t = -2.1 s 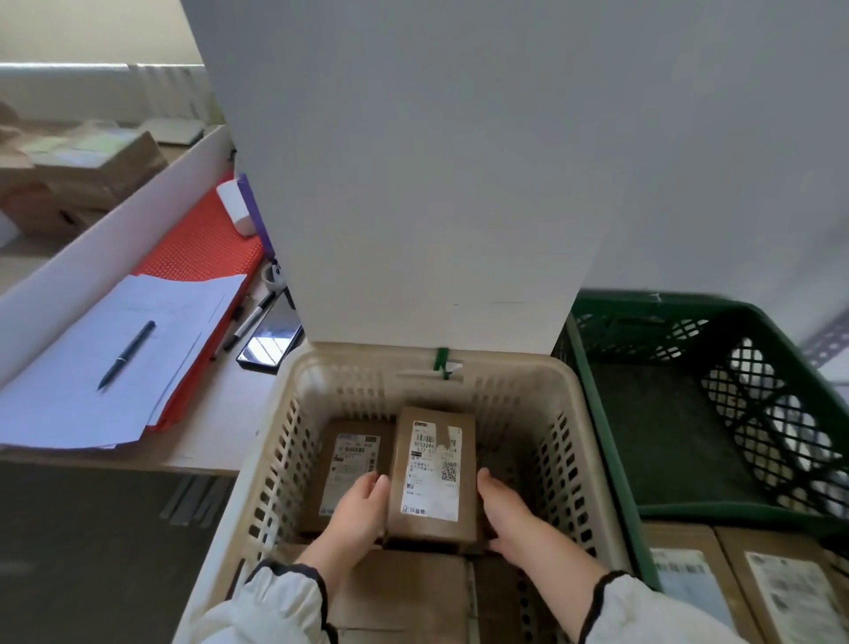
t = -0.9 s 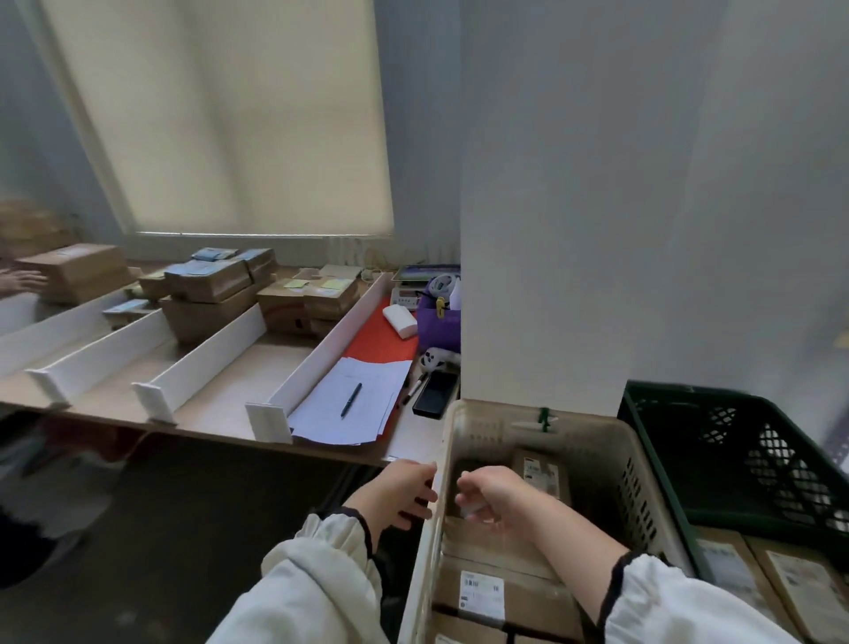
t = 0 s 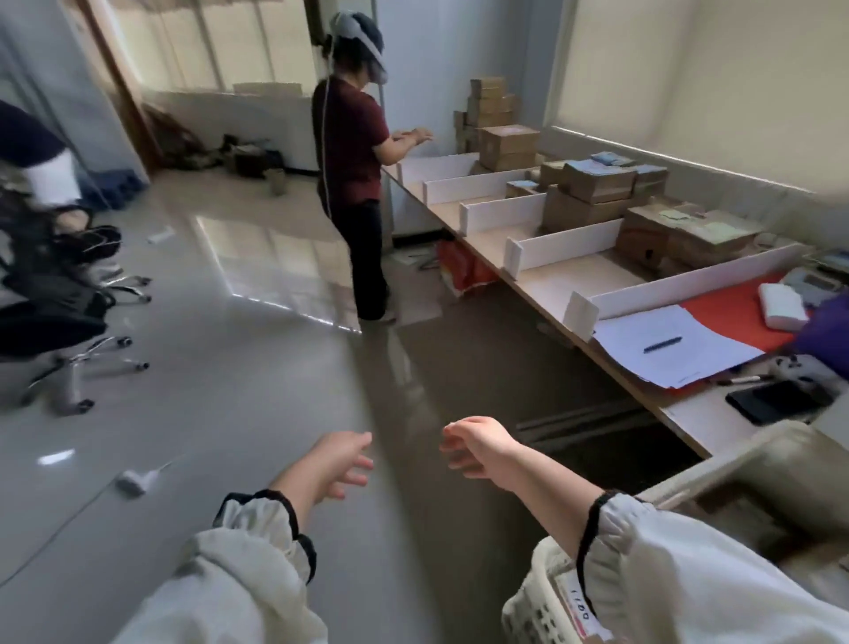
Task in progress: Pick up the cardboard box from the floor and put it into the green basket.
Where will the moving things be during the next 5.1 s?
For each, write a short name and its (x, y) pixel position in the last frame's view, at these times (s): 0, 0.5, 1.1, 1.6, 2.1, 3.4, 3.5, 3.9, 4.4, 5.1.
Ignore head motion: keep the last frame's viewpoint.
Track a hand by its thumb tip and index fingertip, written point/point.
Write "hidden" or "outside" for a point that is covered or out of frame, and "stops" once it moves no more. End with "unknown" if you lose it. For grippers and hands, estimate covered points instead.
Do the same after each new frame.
left hand: (369, 436)/(370, 446) outside outside outside outside outside outside outside outside outside
right hand: (450, 433)/(444, 437) outside outside outside outside outside outside outside outside outside

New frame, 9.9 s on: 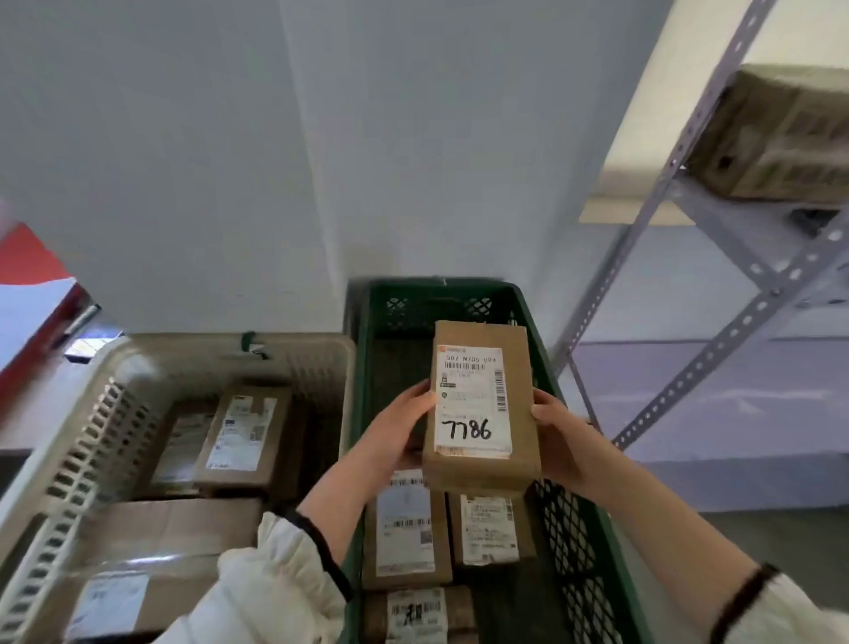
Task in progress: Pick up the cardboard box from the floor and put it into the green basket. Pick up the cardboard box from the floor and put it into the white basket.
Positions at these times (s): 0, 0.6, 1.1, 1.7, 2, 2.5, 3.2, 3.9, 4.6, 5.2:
small cardboard box with orange-logo 7786 label: (482, 405) (432, 380) (411, 393) (406, 394) (403, 395) (403, 395) hidden hidden hidden hidden
left hand: (440, 390)/(443, 383) (404, 383)/(408, 391) (388, 393)/(385, 393) (389, 396)/(388, 391) (389, 360)/(382, 353) (290, 459)/(297, 453) unknown
right hand: (520, 415)/(505, 390) (456, 387)/(446, 381) (433, 401)/(432, 392) (429, 401)/(431, 397) (457, 389)/(452, 387) (419, 414)/(411, 414) outside unknown

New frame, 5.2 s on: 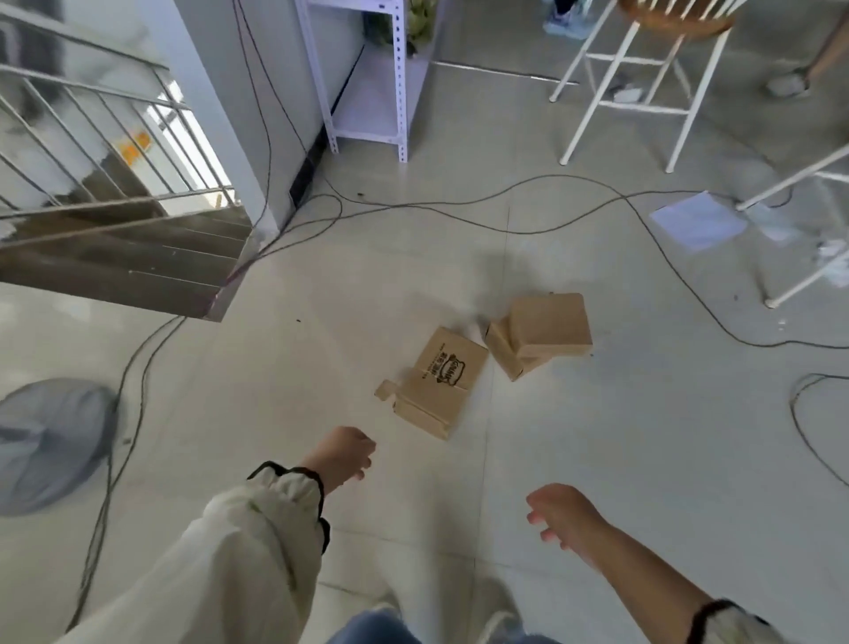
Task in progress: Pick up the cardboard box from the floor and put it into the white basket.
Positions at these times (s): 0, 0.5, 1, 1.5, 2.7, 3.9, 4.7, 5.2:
larger worn cardboard box with black logo and 7786 label: (442, 381) (443, 387) (440, 383) (439, 382) (461, 391) (432, 420) (424, 442) (421, 445)
left hand: (366, 446)/(371, 454) (418, 395)/(410, 394) (410, 382)/(399, 378) (417, 382)/(403, 389) (420, 412)/(419, 417) (402, 398)/(387, 389) (366, 427)/(367, 442) (394, 426)/(396, 435)
right hand: (540, 505)/(534, 508) (456, 392)/(464, 398) (472, 409)/(468, 404) (477, 410)/(472, 407) (495, 410)/(489, 409) (481, 406)/(480, 423) (456, 418)/(456, 430) (455, 448)/(455, 446)

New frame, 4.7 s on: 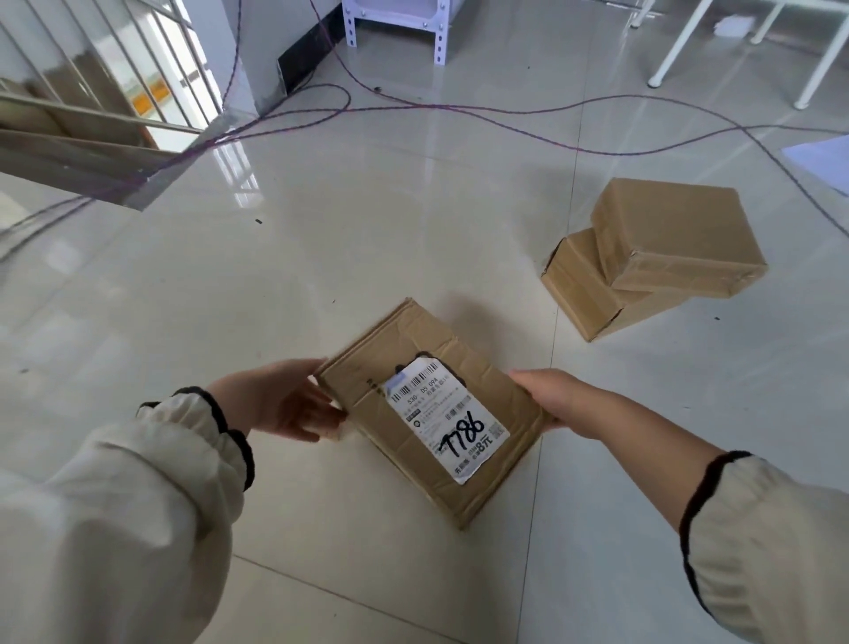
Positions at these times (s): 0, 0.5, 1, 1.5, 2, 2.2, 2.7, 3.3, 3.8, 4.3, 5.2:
larger worn cardboard box with black logo and 7786 label: (435, 409) (428, 415) (426, 415) (462, 415) hidden hidden hidden hidden hidden hidden hidden
left hand: (331, 372)/(331, 401) (383, 376)/(385, 395) (380, 392)/(386, 415) (412, 391)/(418, 430) unknown
right hand: (500, 372)/(496, 398) (492, 428)/(490, 429) (490, 425)/(476, 429) (522, 414)/(507, 430) unknown

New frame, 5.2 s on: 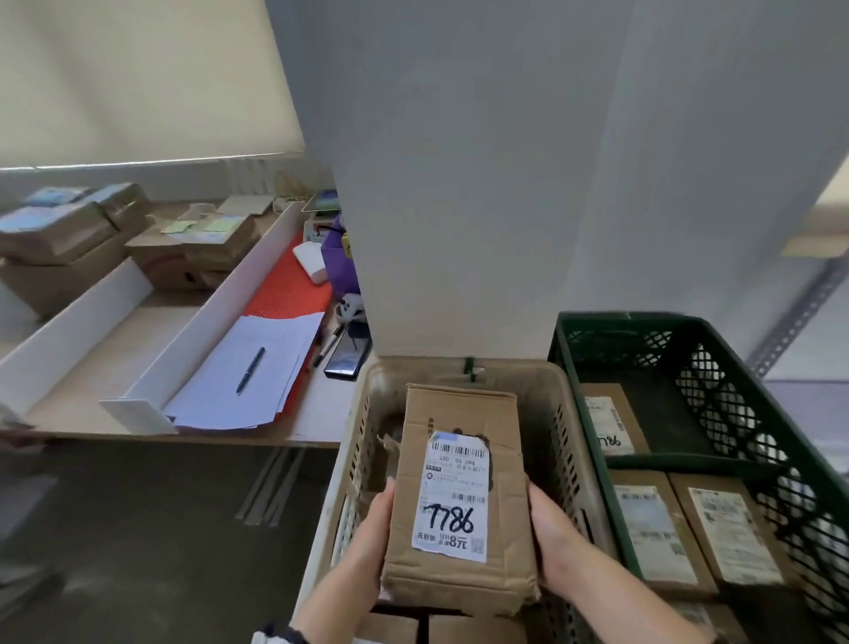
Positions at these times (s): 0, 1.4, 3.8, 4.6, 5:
small cardboard box with torn QR-code label: (476, 431) (476, 431) (464, 431) (522, 447) (524, 443)
larger worn cardboard box with black logo and 7786 label: (459, 494) (419, 427) (386, 438) (411, 422) (420, 416)
left hand: (401, 469)/(426, 496) (392, 440)/(376, 434) (348, 471)/(372, 463) (388, 429)/(395, 444) (401, 429)/(404, 436)
right hand: (514, 465)/(469, 485) (468, 413)/(436, 430) (445, 433)/(455, 441) (536, 434)/(536, 436) (536, 429)/(536, 434)

